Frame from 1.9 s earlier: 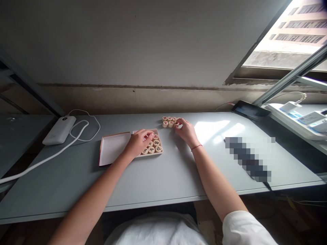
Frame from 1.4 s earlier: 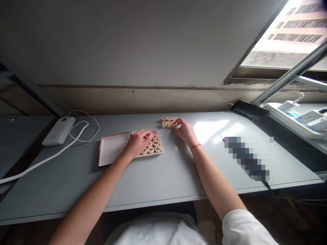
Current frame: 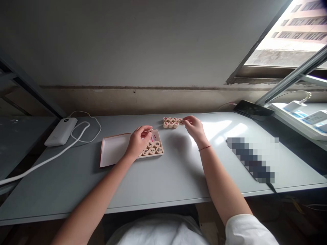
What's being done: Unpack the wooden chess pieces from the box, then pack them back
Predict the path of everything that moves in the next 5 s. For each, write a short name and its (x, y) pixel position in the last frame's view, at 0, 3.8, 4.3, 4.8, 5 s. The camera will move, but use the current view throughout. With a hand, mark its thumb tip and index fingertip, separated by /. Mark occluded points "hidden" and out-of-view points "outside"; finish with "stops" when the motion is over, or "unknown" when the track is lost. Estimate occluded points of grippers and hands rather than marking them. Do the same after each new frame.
wooden chess piece, red character: (150, 131) (182, 123) stops
left hand: (151, 133)/(152, 129) (200, 238)/(209, 223) (138, 140)/(140, 145) (140, 148)/(141, 150) (142, 142)/(143, 140)
right hand: (184, 122)/(182, 121) (181, 127)/(182, 124) (165, 128)/(163, 130) (155, 137)/(161, 143) (155, 134)/(158, 140)

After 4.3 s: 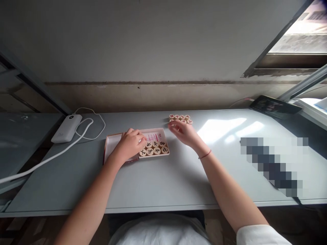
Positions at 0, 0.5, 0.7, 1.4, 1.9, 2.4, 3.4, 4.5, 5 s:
wooden chess piece, black character: (142, 146) (141, 146) (143, 143) (173, 132) stops
wooden chess piece, black character: hidden hidden hidden (149, 132) (159, 136) (173, 129) (173, 126) hidden (172, 127)
left hand: (142, 138)/(144, 144) (144, 147)/(145, 149) (146, 142)/(148, 139) (152, 136)/(151, 128) (157, 142)/(159, 134) (145, 138)/(151, 138) (151, 142)/(150, 143) (151, 134)/(152, 135) (147, 146)/(147, 146)
right hand: (171, 127)/(169, 129) (160, 136)/(166, 143) (160, 133)/(164, 139) (176, 130)/(179, 136) (157, 138)/(158, 136) (174, 132)/(174, 131) (171, 130)/(171, 126) (161, 135)/(159, 131) (182, 127)/(182, 128)

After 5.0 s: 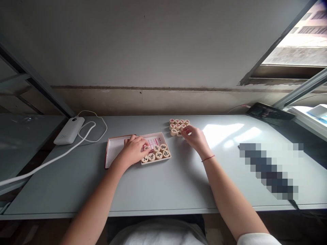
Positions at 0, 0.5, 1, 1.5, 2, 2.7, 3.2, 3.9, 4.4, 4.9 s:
wooden chess piece, black character: (146, 148) (159, 137) (182, 132) (178, 135) stops
wooden chess piece, black character: hidden (152, 141) hidden hidden hidden (180, 131) stops
wooden chess piece, black character: (157, 148) (157, 148) (157, 148) (157, 148) (157, 148) (157, 148) (157, 148) (157, 148) (159, 144) (162, 140)
left hand: (148, 149)/(148, 149) (155, 139)/(156, 137) (155, 141)/(158, 142) (154, 141)/(157, 142) (154, 141)/(157, 142) (154, 143)/(157, 143) (154, 146)/(159, 148) (152, 143)/(155, 143) (159, 146)/(158, 151) (161, 138)/(159, 137)
right hand: (182, 132)/(182, 133) (163, 136)/(162, 136) (183, 131)/(182, 132) (179, 135)/(180, 132) (175, 142)/(183, 143) (180, 136)/(177, 131) (179, 136)/(179, 132) (181, 134)/(180, 127) (162, 144)/(167, 152) (165, 143)/(160, 139)

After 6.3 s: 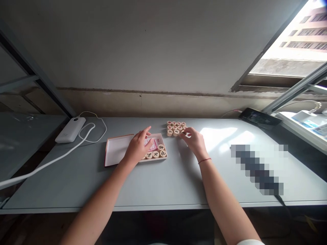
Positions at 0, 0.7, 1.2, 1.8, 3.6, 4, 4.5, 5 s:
wooden chess piece, black character: (161, 147) (161, 147) (162, 146) (191, 130) (186, 135) stops
wooden chess piece, black character: hidden hidden hidden (154, 133) (187, 131) stops
wooden chess piece, black character: hidden hidden hidden hidden (142, 154) (145, 146) (170, 137) (170, 140)
left hand: (151, 139)/(152, 128) (156, 141)/(157, 142) (163, 146)/(160, 149) (155, 136)/(154, 132) (145, 155)/(143, 156) (149, 147)/(147, 148) (155, 138)/(155, 133) (160, 144)/(160, 138)
right hand: (181, 134)/(184, 133) (175, 134)/(176, 133) (166, 142)/(164, 140) (190, 129)/(191, 128) (166, 144)/(161, 144) (163, 142)/(160, 142) (170, 136)/(171, 142) (170, 137)/(173, 142)

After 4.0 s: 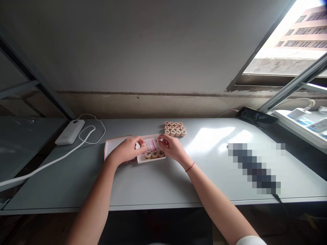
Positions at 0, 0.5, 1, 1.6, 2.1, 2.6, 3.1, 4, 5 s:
wooden chess piece, black character: (143, 146) (167, 137) (167, 140) stops
wooden chess piece, black character: hidden (150, 137) (156, 141) (169, 137) (169, 139) (168, 139) stops
wooden chess piece, black character: (148, 154) hidden hidden hidden hidden hidden hidden (147, 155) (175, 139)
left hand: (146, 147)/(145, 148) (152, 138)/(152, 133) (157, 144)/(157, 138) (153, 141)/(156, 138) (152, 142)/(156, 141) (153, 143)/(155, 143) (153, 143)/(156, 144) (150, 155)/(147, 161) (150, 138)/(152, 131)
right hand: (160, 142)/(157, 142) (167, 136)/(168, 142) (167, 137)/(170, 142) (170, 139)/(170, 136) (169, 142)/(170, 140) (171, 143)/(171, 141) (170, 142)/(169, 140) (160, 146)/(160, 151) (177, 139)/(178, 140)

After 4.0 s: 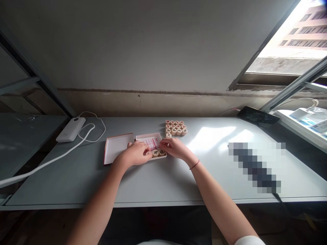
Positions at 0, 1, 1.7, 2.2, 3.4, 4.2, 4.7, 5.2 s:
wooden chess piece, black character: (148, 153) (176, 138) stops
wooden chess piece, black character: hidden (151, 133) (175, 135) (175, 135) hidden (174, 135) stops
wooden chess piece, black character: (156, 153) (156, 153) (156, 153) (156, 153) (159, 142) (179, 138) stops
wooden chess piece, black character: hidden hidden hidden hidden hidden (158, 138) (181, 134) (180, 135)
left hand: (151, 153)/(148, 159) (151, 137)/(152, 130) (141, 138)/(140, 141) (137, 144)/(140, 141) (160, 141)/(160, 142) (158, 142)/(158, 137) (149, 140)/(151, 135) (137, 140)/(142, 134)
right hand: (161, 145)/(160, 149) (178, 138)/(178, 138) (176, 137)/(176, 135) (177, 140)/(176, 137) (160, 146)/(157, 147) (174, 133)/(177, 138) (179, 135)/(180, 136) (182, 140)/(181, 136)

